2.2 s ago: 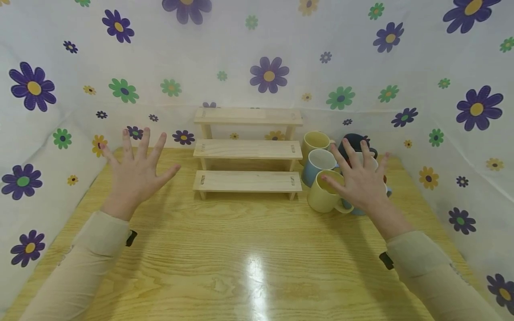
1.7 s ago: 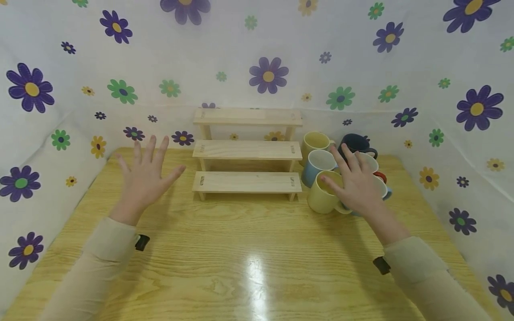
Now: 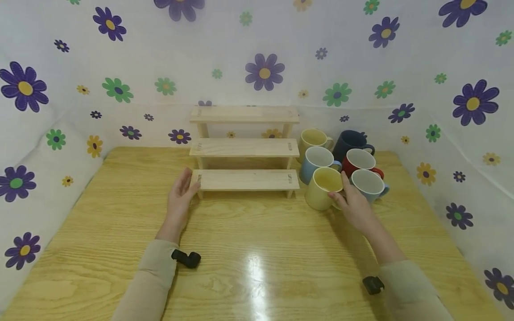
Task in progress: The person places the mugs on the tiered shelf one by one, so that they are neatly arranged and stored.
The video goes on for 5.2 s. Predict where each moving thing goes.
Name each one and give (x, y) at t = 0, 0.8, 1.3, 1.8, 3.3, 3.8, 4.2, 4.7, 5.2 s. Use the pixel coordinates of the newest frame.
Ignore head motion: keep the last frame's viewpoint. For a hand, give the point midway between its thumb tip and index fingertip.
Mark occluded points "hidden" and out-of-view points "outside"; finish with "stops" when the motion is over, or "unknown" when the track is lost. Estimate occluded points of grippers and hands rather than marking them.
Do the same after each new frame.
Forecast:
pale yellow mug: (324, 189) (324, 188) (324, 188) (323, 188) (280, 143) (260, 127) (244, 114) (227, 102) (217, 96)
right hand: (335, 181) (336, 182) (339, 184) (339, 185) (300, 131) (278, 114) (260, 100) (243, 88) (231, 81)

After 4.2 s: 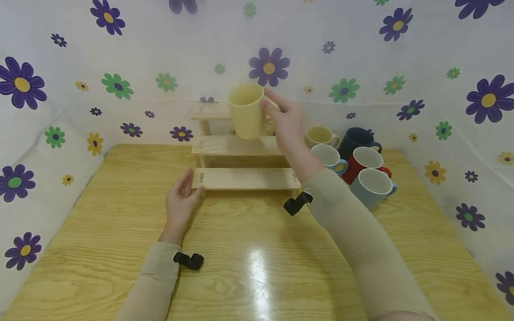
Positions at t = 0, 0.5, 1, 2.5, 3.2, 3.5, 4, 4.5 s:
pale yellow mug: (247, 111) (231, 99) (220, 93) stops
right hand: (265, 97) (246, 84) (234, 77) (237, 77) (262, 96) (282, 110) (301, 131) (317, 149)

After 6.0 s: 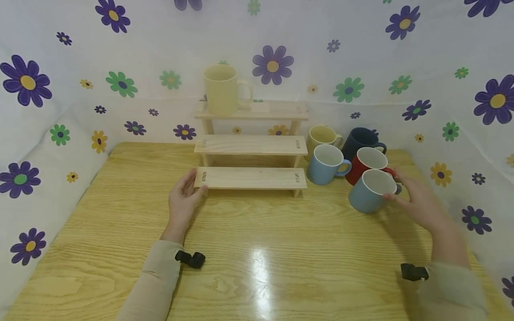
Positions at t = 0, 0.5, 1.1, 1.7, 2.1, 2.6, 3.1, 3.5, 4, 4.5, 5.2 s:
light blue mug: (372, 191) (372, 193) (370, 195) (371, 196) (370, 195) (361, 191) (352, 175) (334, 152) (315, 123) (297, 103) (274, 91)
right hand: (385, 179) (381, 184) (385, 190) (390, 191) (390, 190) (381, 181) (371, 166) (357, 142) (337, 112) (317, 90) (291, 76)

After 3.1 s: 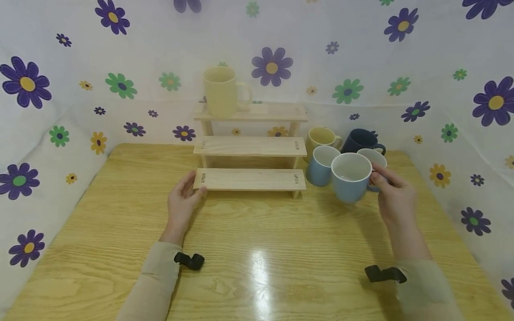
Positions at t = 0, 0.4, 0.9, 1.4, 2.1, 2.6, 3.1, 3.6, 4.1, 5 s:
light blue mug: (351, 177) (333, 154) (314, 124) (296, 104) (274, 93) (270, 92) (273, 92) stops
right hand: (370, 167) (356, 143) (336, 114) (316, 91) (290, 78) (286, 76) (290, 77) (294, 80) (302, 93) (331, 143)

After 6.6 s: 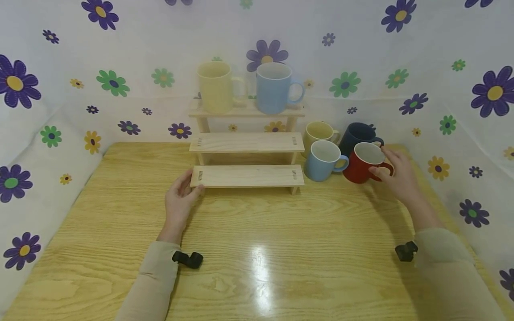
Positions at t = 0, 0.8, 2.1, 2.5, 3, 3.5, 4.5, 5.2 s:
right hand: (374, 156) (366, 156) (335, 154) (335, 155) (336, 157) (334, 157) (336, 154) (348, 148)

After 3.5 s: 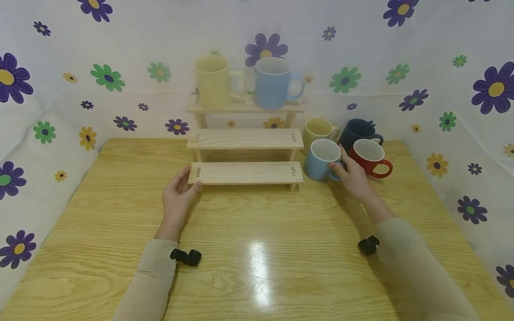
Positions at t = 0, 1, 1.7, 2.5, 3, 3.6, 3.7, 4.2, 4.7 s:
light blue mug: (322, 160) (321, 159) (327, 152) (286, 134) (252, 127) (219, 123) (215, 123) stops
right hand: (334, 154) (335, 151) (348, 145) (308, 126) (274, 119) (236, 112) stops

